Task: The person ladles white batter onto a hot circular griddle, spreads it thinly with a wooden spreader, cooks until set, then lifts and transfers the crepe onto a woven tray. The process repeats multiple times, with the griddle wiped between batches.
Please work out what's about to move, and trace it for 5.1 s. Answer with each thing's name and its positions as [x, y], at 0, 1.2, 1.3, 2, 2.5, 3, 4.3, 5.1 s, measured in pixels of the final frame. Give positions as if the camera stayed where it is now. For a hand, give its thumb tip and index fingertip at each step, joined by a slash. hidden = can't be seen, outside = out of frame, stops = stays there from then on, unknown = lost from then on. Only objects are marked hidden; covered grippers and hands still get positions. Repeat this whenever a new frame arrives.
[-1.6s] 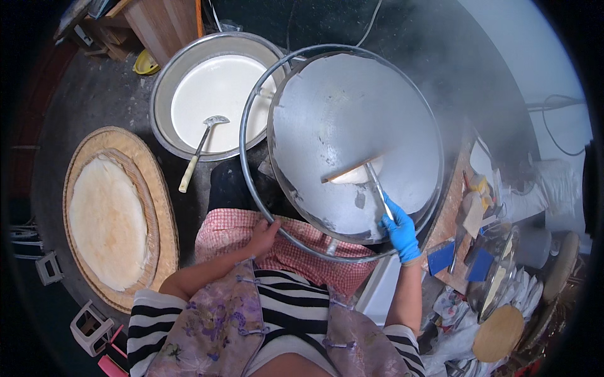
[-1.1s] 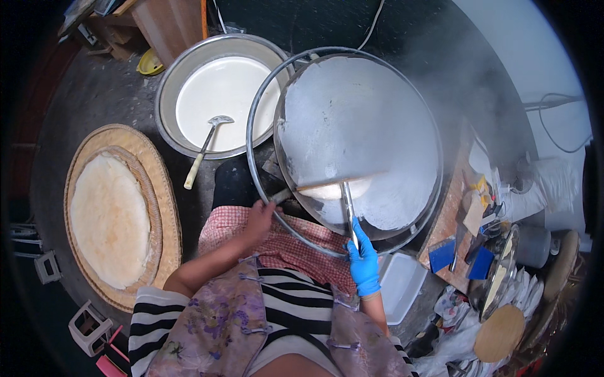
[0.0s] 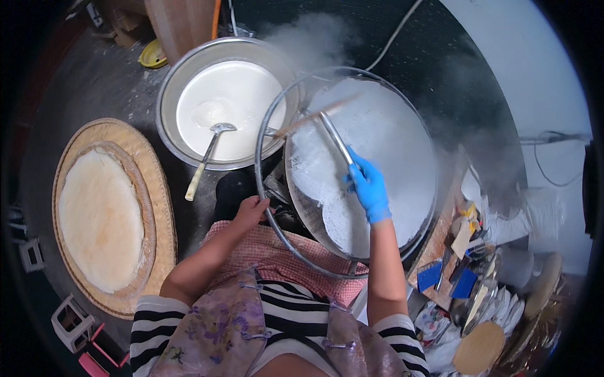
wooden T-shaped spreader with metal handle: [323, 119] [314, 178] [297, 179] [266, 182] [238, 179] [247, 178] [331, 229] [389, 206]
blue plastic scraper: [429, 276] [427, 271] [424, 269] [425, 255] [380, 178] [373, 208] [390, 274] [419, 250]
left hand: [268, 199]/[270, 205] [306, 233]/[307, 227] [292, 235]/[295, 229] [273, 244]/[280, 235] [258, 237]/[266, 229] [262, 235]/[269, 228] [326, 243]/[315, 260] [363, 231]/[364, 239]
right hand: [352, 167]/[350, 153] [418, 287]/[411, 283] [420, 278]/[413, 278] [419, 262]/[424, 250] [391, 189]/[384, 172] [384, 219]/[376, 203] [394, 267]/[387, 255] [421, 255]/[427, 250]

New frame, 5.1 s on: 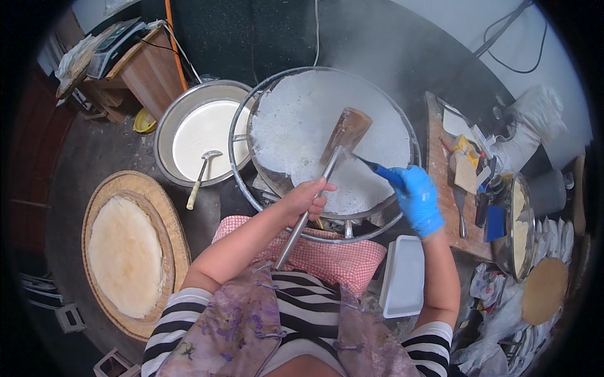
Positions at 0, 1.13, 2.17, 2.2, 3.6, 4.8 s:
wooden T-shaped spreader with metal handle: [339, 149] [241, 138] [245, 147] [245, 147] [223, 149] [230, 154]
blue plastic scraper: [379, 171] [353, 179] [372, 221] [370, 221] [417, 169] [367, 226]
left hand: [324, 178]/[334, 190] [233, 178]/[254, 181] [236, 186]/[256, 188] [236, 186]/[256, 188] [232, 194]/[239, 191] [242, 200]/[246, 196]
right hand: [396, 182]/[394, 172] [375, 189]/[362, 180] [391, 233]/[380, 219] [390, 235]/[377, 222] [426, 181]/[422, 171] [381, 238]/[373, 226]

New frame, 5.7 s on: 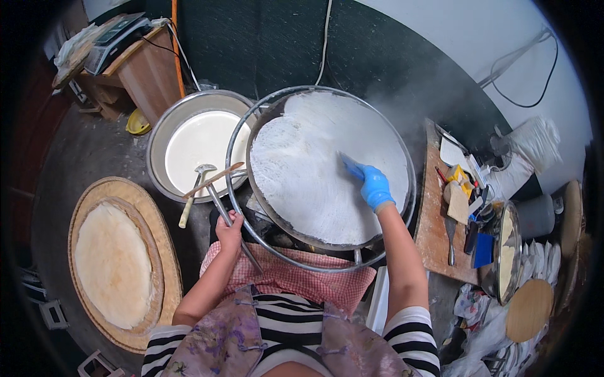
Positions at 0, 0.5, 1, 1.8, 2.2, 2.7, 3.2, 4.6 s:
wooden T-shaped spreader with metal handle: [210, 187] [210, 191] [208, 196] [212, 198] [211, 187] [214, 201] [196, 206] [200, 202]
blue plastic scraper: [352, 167] [352, 188] [339, 171] [347, 200] [353, 204] [315, 197] [367, 171] [349, 194]
left hand: [239, 215]/[234, 218] [242, 218]/[235, 221] [241, 222]/[235, 225] [243, 224]/[236, 227] [241, 216]/[233, 218] [243, 226]/[237, 229] [226, 227]/[220, 229] [234, 228]/[226, 231]
right hand: [366, 179]/[359, 167] [360, 198]/[355, 187] [358, 181]/[341, 169] [354, 209]/[349, 197] [351, 219]/[344, 194] [325, 218]/[324, 204] [364, 177]/[365, 170] [348, 207]/[348, 196]

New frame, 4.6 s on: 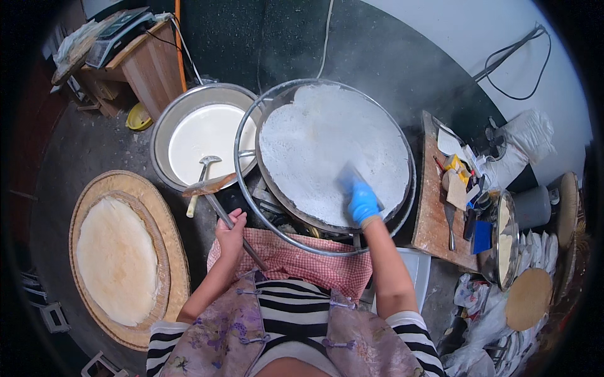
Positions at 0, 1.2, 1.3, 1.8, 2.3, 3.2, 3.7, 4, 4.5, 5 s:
wooden T-shaped spreader with metal handle: [210, 191] [375, 190] [401, 213] [405, 280] stops
blue plastic scraper: [353, 182] [363, 263] [377, 274] [392, 295] [392, 280] [379, 256] [379, 255] [379, 256] [381, 257] [347, 228]
left hand: [243, 216]/[236, 219] [367, 237]/[373, 237] [377, 257]/[381, 256] [283, 256]/[284, 253] [266, 254]/[266, 251] [263, 245]/[265, 245] [245, 179]/[246, 183] [249, 185]/[250, 191] [287, 227]/[290, 233] [265, 212]/[269, 215]
right hand: [353, 194]/[352, 184] [374, 274]/[369, 263] [388, 285]/[381, 274] [395, 300]/[384, 298] [396, 285]/[387, 279] [373, 265]/[375, 256] [374, 262]/[374, 255] [373, 263]/[374, 255] [371, 264]/[373, 255] [351, 248]/[353, 241]

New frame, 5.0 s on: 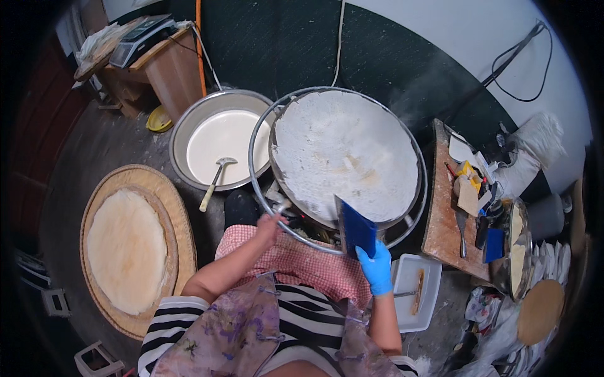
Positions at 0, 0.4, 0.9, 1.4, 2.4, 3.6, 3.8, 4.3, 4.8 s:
blue plastic scraper: [356, 227] [302, 226] [280, 186] [279, 169] [275, 153] [316, 138] [328, 134] [352, 127] [357, 160]
thin white crepe: [345, 156] [345, 156] [346, 160] [350, 155] [353, 154] [370, 148] [378, 151] [389, 152] [362, 156]
left hand: [277, 212]/[281, 215] [307, 252]/[309, 252] [261, 182]/[263, 187] [274, 199]/[276, 205] [305, 239]/[306, 243] [309, 266]/[309, 268] [267, 257]/[267, 252] [254, 261]/[253, 251] [252, 258]/[252, 250]
right hand: [359, 247]/[362, 240] [316, 245]/[315, 223] [299, 201]/[295, 194] [295, 182]/[292, 174] [290, 160]/[289, 160] [330, 143]/[330, 141] [340, 140]/[340, 139] [358, 131]/[359, 130] [352, 184]/[355, 172]

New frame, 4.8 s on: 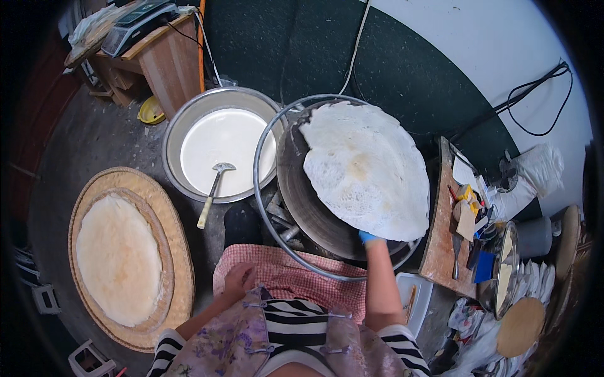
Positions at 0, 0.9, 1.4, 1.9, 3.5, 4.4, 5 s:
blue plastic scraper: [366, 181] [368, 263] [391, 252] [386, 226] [374, 227] [287, 153] [441, 225]
thin white crepe: [366, 171] [367, 174] [309, 194] [114, 226] [123, 258] [120, 254] [120, 254]
left hand: [253, 276]/[252, 268] [373, 223]/[374, 221] [276, 126]/[279, 119] [88, 281]/[90, 269] [149, 304]/[152, 306] [157, 258]/[146, 257] [202, 222]/[190, 209]
right hand: [359, 206]/[363, 194] [372, 284]/[376, 270] [388, 272]/[395, 261] [383, 244]/[395, 232] [378, 246]/[388, 232] [303, 167]/[301, 165] [441, 228]/[443, 229]

